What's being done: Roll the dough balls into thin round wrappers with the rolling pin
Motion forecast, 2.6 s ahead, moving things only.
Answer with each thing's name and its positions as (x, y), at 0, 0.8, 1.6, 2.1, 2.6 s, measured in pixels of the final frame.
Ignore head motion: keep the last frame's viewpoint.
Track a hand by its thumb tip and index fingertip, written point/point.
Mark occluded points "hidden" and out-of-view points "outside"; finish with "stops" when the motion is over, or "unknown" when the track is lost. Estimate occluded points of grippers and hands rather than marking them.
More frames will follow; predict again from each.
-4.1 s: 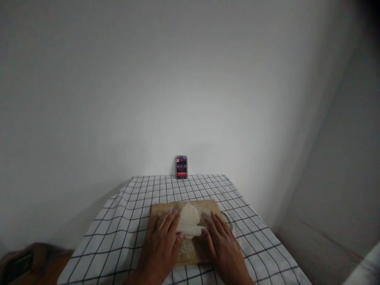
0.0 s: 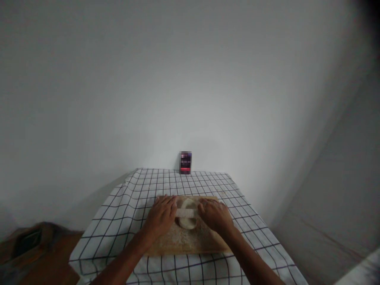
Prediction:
wooden rolling pin: (186, 213) (189, 221) (183, 206) (180, 220) (182, 226)
left hand: (172, 207)/(179, 200) (182, 229)/(183, 213) (168, 198)/(172, 195) (165, 216)/(171, 202) (169, 237)/(171, 216)

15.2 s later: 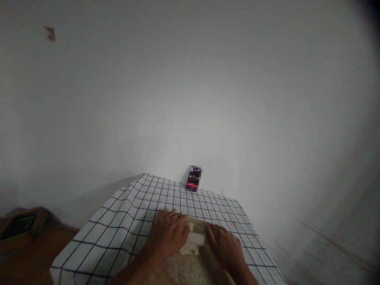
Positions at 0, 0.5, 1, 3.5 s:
wooden rolling pin: (195, 238) (193, 230) (194, 248) (194, 235)
left hand: (185, 224)/(188, 220) (187, 211)/(185, 212) (187, 233)/(187, 223) unknown
right hand: (208, 225)/(204, 232) (210, 230)/(203, 223) (211, 249)/(203, 239) (208, 230)/(203, 232)

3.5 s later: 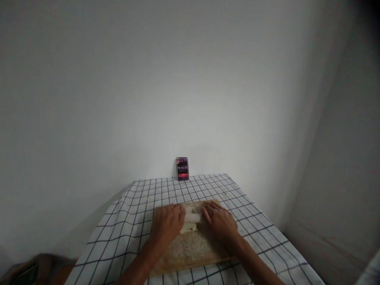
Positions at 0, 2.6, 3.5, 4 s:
wooden rolling pin: (192, 218) (192, 216) (191, 229) (194, 216)

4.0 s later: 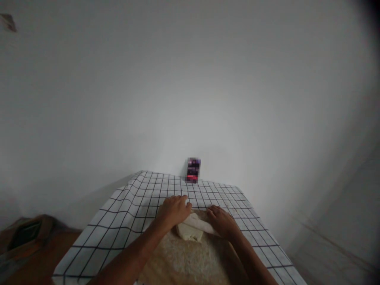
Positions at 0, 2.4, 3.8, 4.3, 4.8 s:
wooden rolling pin: (198, 224) (192, 218) (189, 235) (189, 215) (189, 223)
left hand: (187, 204)/(186, 202) (180, 210)/(183, 210) (179, 218)/(180, 220) unknown
right hand: (208, 215)/(203, 214) (201, 212)/(203, 224) (202, 223)/(200, 223) (201, 197)/(200, 198) (201, 211)/(200, 213)

